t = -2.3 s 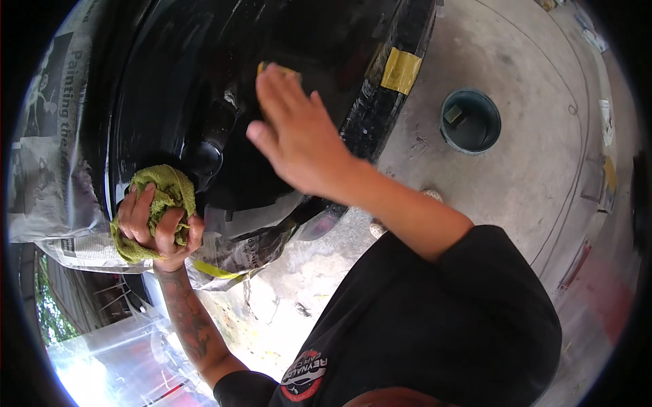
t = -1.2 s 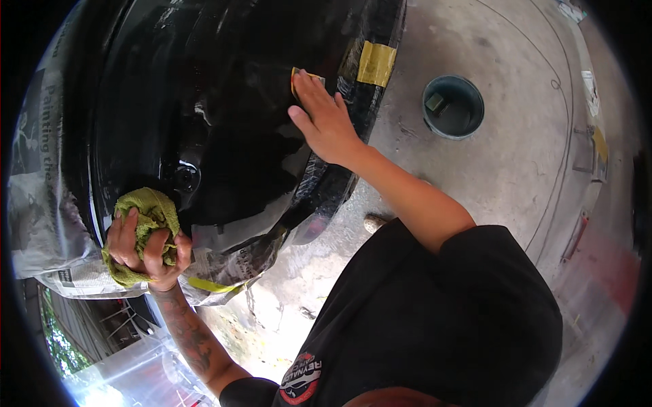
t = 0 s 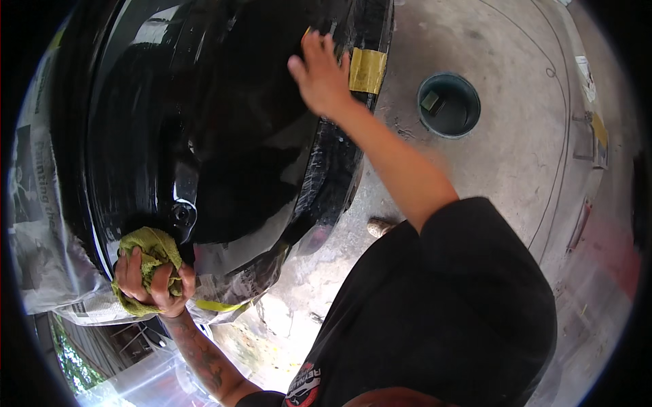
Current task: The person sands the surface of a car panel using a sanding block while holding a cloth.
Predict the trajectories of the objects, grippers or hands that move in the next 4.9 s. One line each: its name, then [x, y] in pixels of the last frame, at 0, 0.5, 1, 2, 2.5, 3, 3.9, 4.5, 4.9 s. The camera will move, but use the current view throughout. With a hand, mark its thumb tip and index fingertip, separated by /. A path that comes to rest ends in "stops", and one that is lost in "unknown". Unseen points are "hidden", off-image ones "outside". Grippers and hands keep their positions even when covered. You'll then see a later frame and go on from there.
yellow and gray sanding block: [318, 49] [318, 53] [335, 15] [306, 102] [257, 139] [265, 141] [229, 139] [267, 98] [285, 102]
right hand: [289, 66]/[310, 37] [299, 66]/[312, 35] [317, 29]/[325, 4] [291, 124]/[296, 89] [270, 185]/[248, 138] [273, 187]/[248, 145] [211, 174]/[220, 116] [261, 128]/[255, 92] [276, 130]/[265, 90]

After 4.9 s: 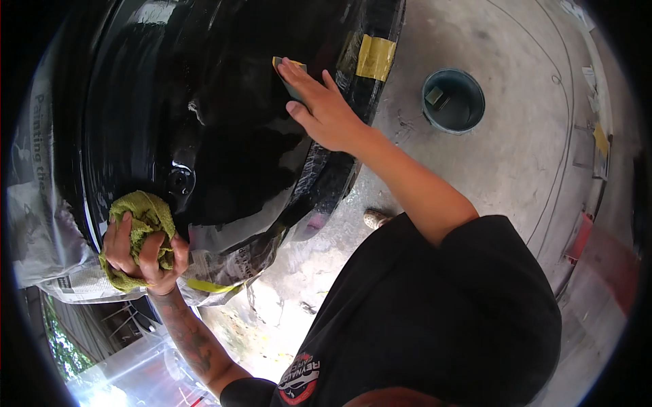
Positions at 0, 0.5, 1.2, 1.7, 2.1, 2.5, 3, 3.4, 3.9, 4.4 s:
yellow and gray sanding block: [291, 78] [247, 81] [277, 102] [260, 84] [251, 78] [243, 93] [242, 92] [268, 78] [249, 67] [251, 43]
green cloth: [139, 237] [139, 239] [140, 238] [142, 225] [138, 42] [121, 102] [118, 130] [117, 128] [133, 20] outside
left hand: [167, 230]/[155, 233] [168, 231]/[156, 232] [166, 232]/[155, 234] [163, 208]/[147, 194] [177, 42]/[185, 19] [149, 96]/[147, 76] [144, 124]/[141, 97] [135, 135]/[141, 95] [171, 15]/outside outside
right hand: [281, 106]/[272, 66] [256, 118]/[240, 70] [268, 132]/[271, 85] [241, 118]/[249, 73] [217, 99]/[240, 54] [209, 135]/[224, 79] [214, 120]/[231, 70] [242, 111]/[259, 65] [226, 93]/[242, 50] [227, 67]/[243, 24]

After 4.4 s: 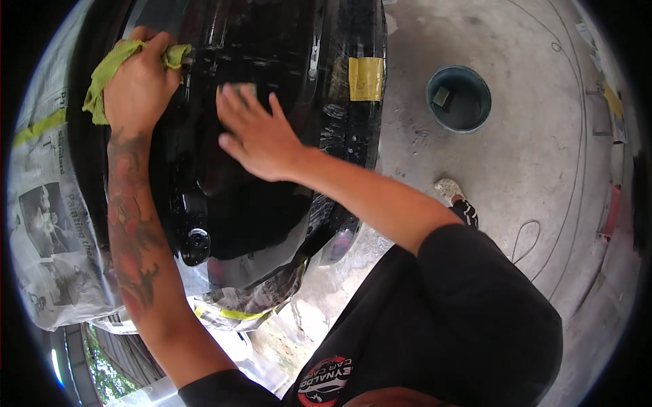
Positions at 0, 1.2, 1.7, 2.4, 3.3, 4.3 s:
yellow and gray sanding block: [237, 103] [267, 104] [294, 58] [290, 93] [309, 92] [317, 84]
green cloth: [130, 71] [181, 289] stops
left hand: [168, 57]/[167, 48] [219, 286]/[189, 266] [217, 285]/[187, 264] [216, 288]/[186, 266] [215, 287]/[184, 266] [213, 283]/[185, 265]
right hand: [221, 130]/[225, 86] [253, 125]/[267, 85] [275, 88]/[292, 56] [281, 115]/[293, 81] [301, 118]/[307, 85] [314, 109]/[310, 77]

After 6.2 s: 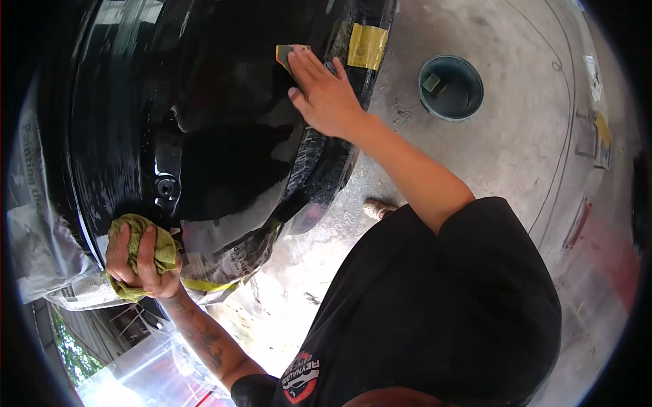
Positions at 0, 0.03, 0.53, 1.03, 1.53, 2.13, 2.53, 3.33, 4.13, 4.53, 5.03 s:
yellow and gray sanding block: [295, 64] [292, 69] [301, 69] [266, 107] [303, 90] [247, 118] [219, 115] [219, 89] [237, 78] [249, 107] [286, 77]
right hand: [290, 99]/[288, 60] [289, 105]/[287, 66] [306, 88]/[304, 52] [280, 143]/[274, 94] [319, 120]/[298, 83] [274, 156]/[239, 117] [228, 154]/[203, 108] [199, 127]/[212, 70] [219, 124]/[227, 77] [240, 147]/[245, 94] [265, 108]/[276, 71]

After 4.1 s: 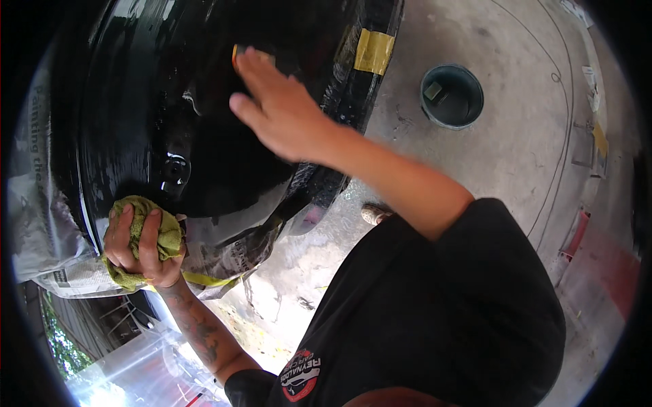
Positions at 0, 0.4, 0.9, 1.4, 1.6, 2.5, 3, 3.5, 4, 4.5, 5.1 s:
yellow and gray sanding block: [254, 68] [263, 98] [299, 73] [308, 75] [337, 32] [272, 103] [284, 100] [323, 73] [277, 80] [249, 61] [226, 114]
right hand: [234, 111]/[243, 67] [252, 136]/[259, 86] [277, 101]/[289, 67] [290, 97]/[303, 64] [312, 50]/[327, 23] [279, 145]/[257, 98] [292, 139]/[273, 96] [319, 97]/[315, 59] [275, 113]/[266, 69] [237, 108]/[237, 57] [205, 151]/[212, 88]

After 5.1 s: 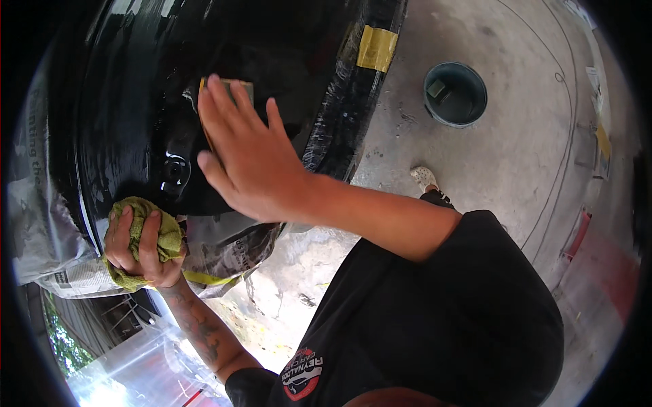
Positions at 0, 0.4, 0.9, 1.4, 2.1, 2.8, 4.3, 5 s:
yellow and gray sanding block: [227, 110] [243, 66] [248, 99] [276, 68] [301, 70] [223, 117] [350, 31] [300, 84]
green cloth: [143, 241] [143, 238] [143, 243] [142, 239] [142, 241] [143, 240] [120, 192] [136, 245]
left hand: [185, 241]/[150, 209] [184, 234]/[150, 204] [185, 237]/[151, 211] [185, 234]/[150, 206] [182, 236]/[150, 212] [181, 233]/[151, 210] [148, 165]/[135, 164] [147, 212]/[142, 217]
right hand: [206, 149]/[213, 83] [216, 107]/[227, 53] [233, 140]/[240, 82] [257, 111]/[264, 65] [286, 102]/[290, 61] [241, 167]/[209, 118] [334, 57]/[332, 23] [300, 113]/[298, 65]

